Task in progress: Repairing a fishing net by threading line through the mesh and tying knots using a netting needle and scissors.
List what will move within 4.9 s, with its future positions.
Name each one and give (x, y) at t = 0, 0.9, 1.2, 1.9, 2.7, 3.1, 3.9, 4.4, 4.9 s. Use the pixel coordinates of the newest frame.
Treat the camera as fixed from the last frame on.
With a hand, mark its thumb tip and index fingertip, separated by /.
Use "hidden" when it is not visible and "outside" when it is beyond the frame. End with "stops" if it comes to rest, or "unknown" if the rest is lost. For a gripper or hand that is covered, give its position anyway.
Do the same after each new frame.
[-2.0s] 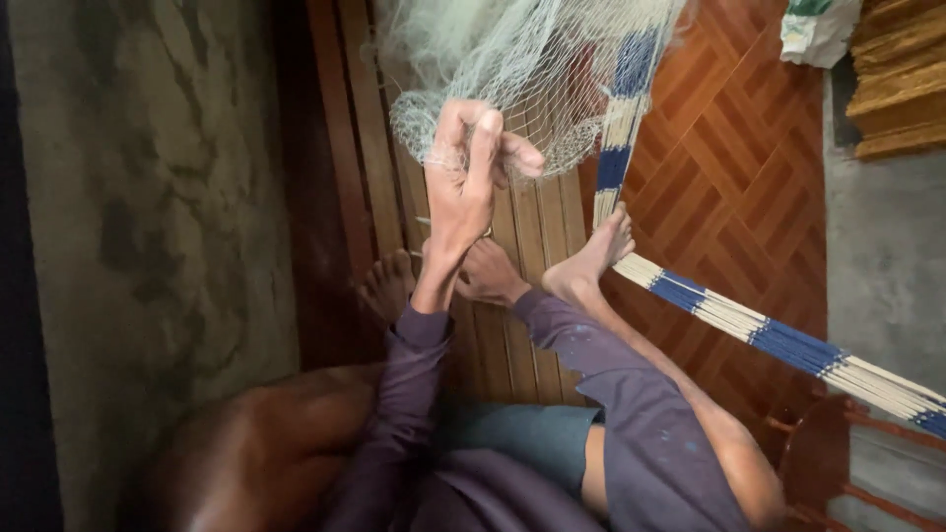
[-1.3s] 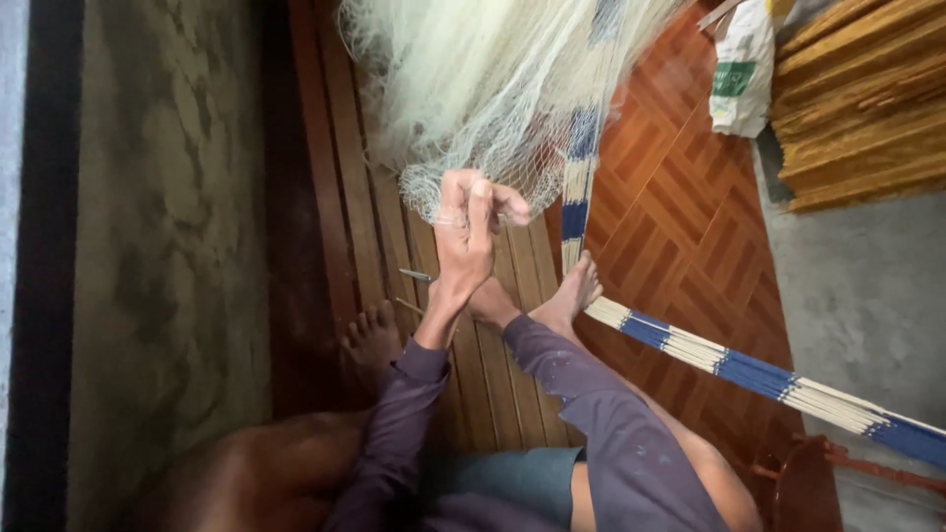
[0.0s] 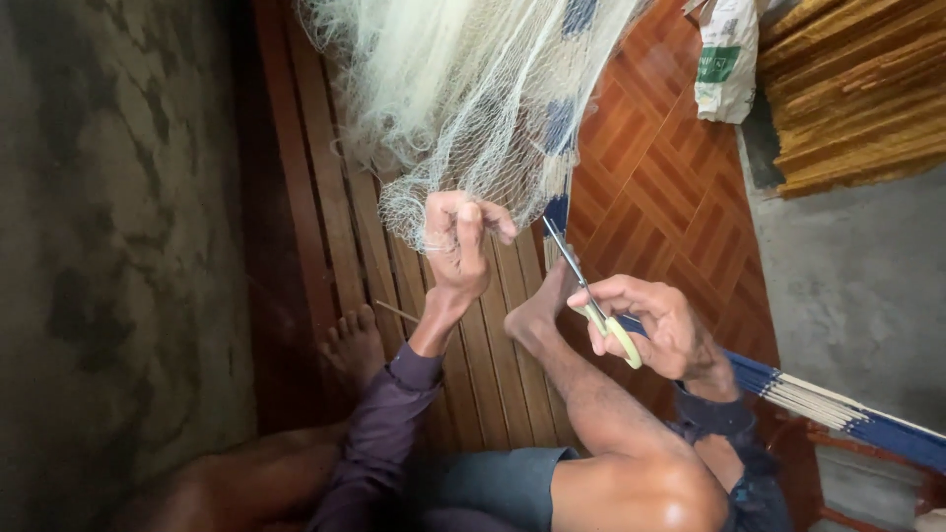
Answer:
scissors with pale yellow handles: (591, 300) (598, 307) (566, 320) (562, 310) (611, 313) hidden hidden hidden hidden
white mesh fishing net: (466, 100) (470, 100) (467, 102) (465, 106) (465, 103) (467, 95) (467, 103) (476, 91) (485, 91)
right hand: (606, 343)/(575, 303) (590, 327)/(568, 295) (587, 332)/(564, 298) (580, 321)/(562, 285) (577, 318)/(560, 286) (574, 317)/(557, 281) (570, 321)/(554, 283) (590, 334)/(552, 305) (591, 334)/(542, 320)

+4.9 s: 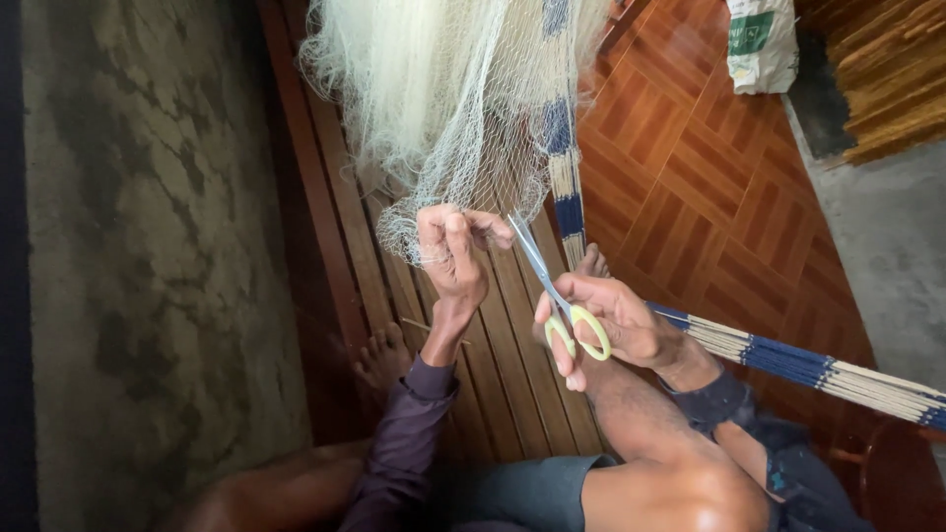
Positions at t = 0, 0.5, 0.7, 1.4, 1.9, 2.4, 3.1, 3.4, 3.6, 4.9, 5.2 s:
scissors with pale yellow handles: (556, 296) (549, 282) (544, 274) (543, 269) (513, 317) (487, 288) (418, 282) (421, 293) stops
bamboo netting needle: (423, 328) (423, 328) (423, 328) (423, 328) (423, 328) (423, 328) (423, 328) hidden hidden (532, 359) (517, 357)
white mesh fishing net: (451, 106) (452, 112) (450, 110) (451, 111) (437, 109) (437, 178) (441, 130) (435, 130) (433, 126) (444, 132) (439, 131)
left hand: (452, 216)/(477, 227) (461, 218)/(484, 227) (460, 218)/(483, 226) (461, 218)/(480, 223) (396, 189)/(423, 193) (408, 193)/(424, 194) (419, 194)/(450, 197) (427, 197)/(442, 207) (458, 202)/(440, 220) (462, 231)/(453, 251) (463, 231)/(453, 248)
right hand: (580, 330)/(536, 320) (572, 312)/(531, 307) (570, 307)/(527, 301) (564, 303)/(527, 299) (542, 344)/(531, 325) (502, 286)/(480, 276) (484, 283)/(473, 270) (476, 317)/(471, 302) (462, 338)/(461, 323) (536, 346)/(530, 352) (523, 357)/(511, 356)

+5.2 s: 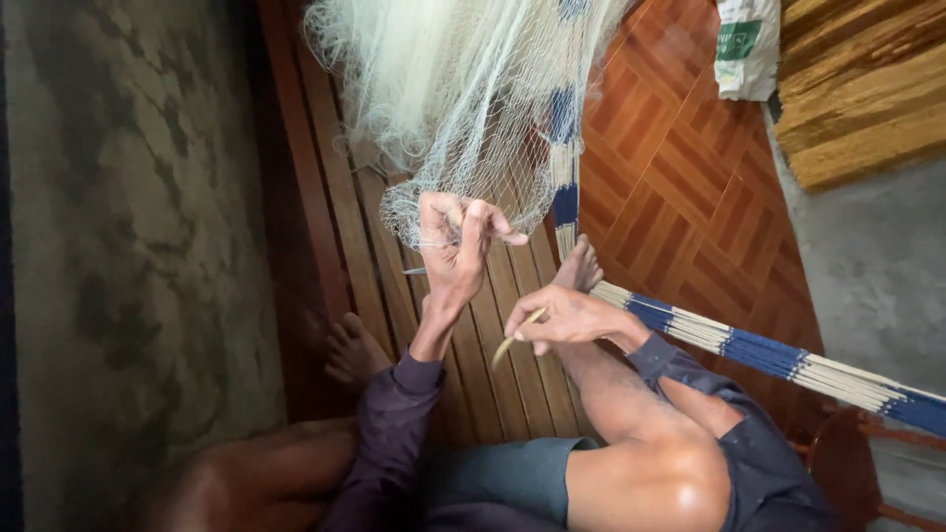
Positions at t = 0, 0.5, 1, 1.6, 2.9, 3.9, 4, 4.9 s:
bamboo netting needle: (517, 334) (543, 343) (565, 235) (570, 244) (586, 265) (573, 239) (573, 239) (539, 228)
right hand: (519, 335)/(507, 334) (530, 308)/(521, 322) (582, 239)/(564, 225) (590, 238)/(574, 223) (587, 249)/(572, 237) (597, 230)/(577, 218) (596, 229)/(578, 216) (590, 221)/(567, 213)

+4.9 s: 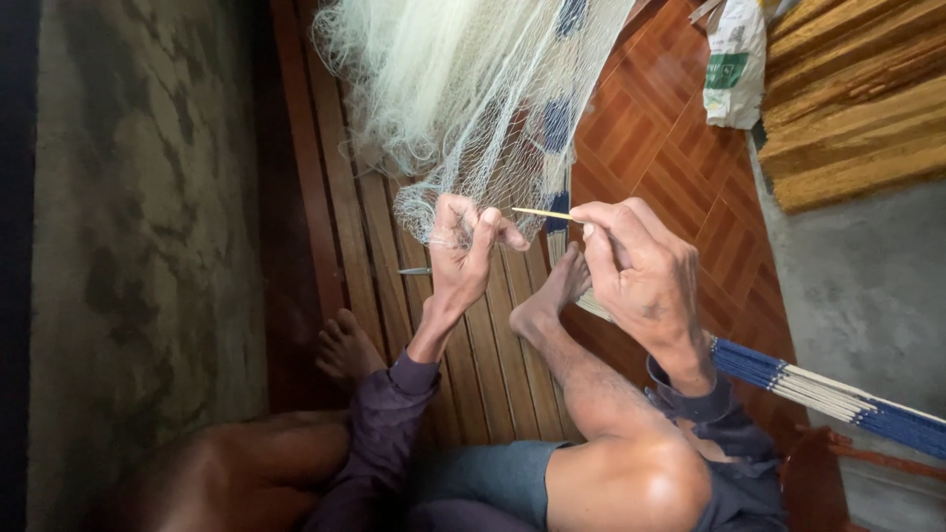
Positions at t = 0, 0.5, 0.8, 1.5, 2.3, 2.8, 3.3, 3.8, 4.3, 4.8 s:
bamboo netting needle: (557, 216) (527, 222) (512, 201) (588, 188) (551, 162) (520, 194) (487, 181) (465, 163) (448, 159) (439, 157)
white mesh fishing net: (467, 100) (475, 94) (475, 67) (492, 78) (488, 93) (487, 101) (498, 120) stops
left hand: (494, 211)/(483, 224) (534, 202)/(515, 207) (484, 216)/(460, 198) (568, 184)/(555, 210) (525, 166)/(535, 198) (533, 209)/(535, 208) (531, 180)/(536, 182) (502, 157)/(512, 167) (490, 152)/(501, 162) (479, 150)/(491, 160)
right hand: (593, 224)/(571, 215) (558, 205)/(547, 205) (548, 189)/(544, 181) (570, 202)/(568, 138) (599, 221)/(586, 215) (567, 232)/(556, 233) (558, 237)/(543, 238) (581, 231)/(566, 231) (595, 229)/(588, 228) (611, 217)/(606, 223)

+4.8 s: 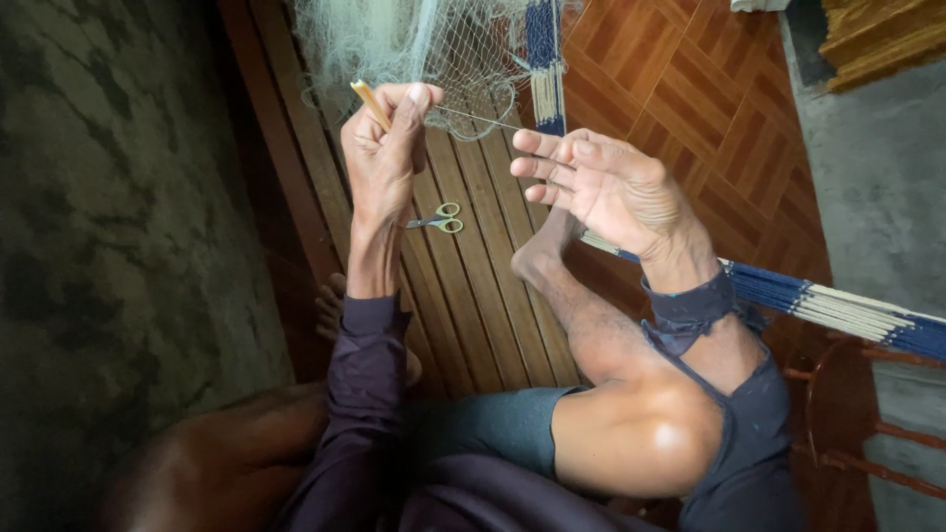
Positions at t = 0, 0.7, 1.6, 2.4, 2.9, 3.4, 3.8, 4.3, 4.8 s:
bamboo netting needle: (374, 106) (336, 93) (355, 167) (430, 163) (477, 217) (450, 215) (458, 224) (438, 205) (434, 188)
white mesh fishing net: (426, 52) (426, 48) (422, 43) (424, 48) (436, 63) (430, 61) (433, 61) (437, 64) (433, 70)
left hand: (418, 92)/(437, 102) (380, 78)/(400, 85) (387, 127)/(417, 137) (503, 162)/(512, 139) (519, 188)/(533, 175) (509, 187)/(520, 177) (511, 189)/(523, 179) (511, 184)/(526, 181) (507, 203)/(516, 208)
right hand: (578, 155)/(574, 162) (617, 143)/(596, 146) (574, 178)/(568, 177) (533, 188)/(531, 187) (539, 179)/(542, 187) (555, 172)/(547, 179) (535, 156)/(528, 162) (530, 170)/(525, 166) (520, 192)/(488, 182)

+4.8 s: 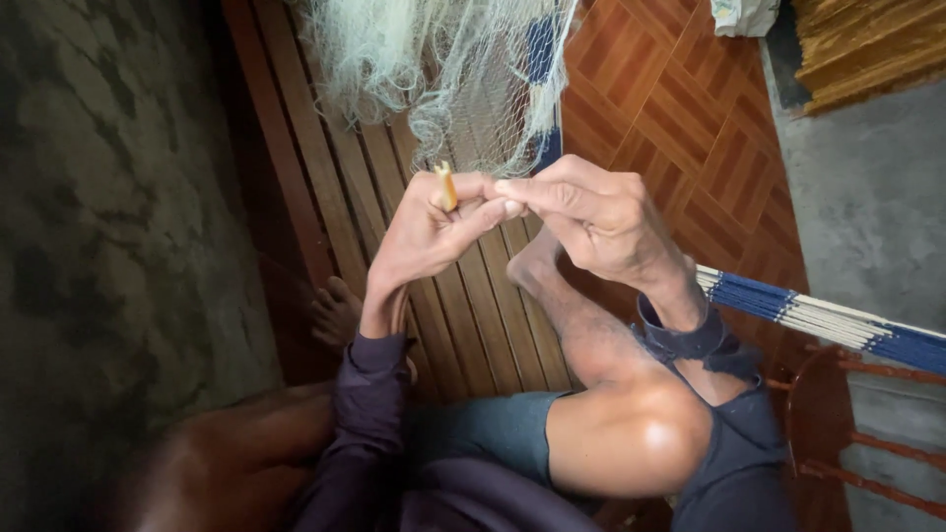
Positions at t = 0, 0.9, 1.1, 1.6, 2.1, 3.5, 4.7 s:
bamboo netting needle: (446, 188) (451, 225) (454, 225) (441, 184) (463, 210) (434, 203) (447, 213)
white mesh fishing net: (451, 74) (446, 77) (454, 77) (455, 76) (445, 86) (439, 88) (444, 96)
right hand: (530, 193)/(501, 182) (541, 173)/(529, 183) (523, 172)/(520, 180) (539, 201)/(509, 186) (535, 203)/(539, 205) (522, 181)/(511, 181) (537, 204)/(539, 206)

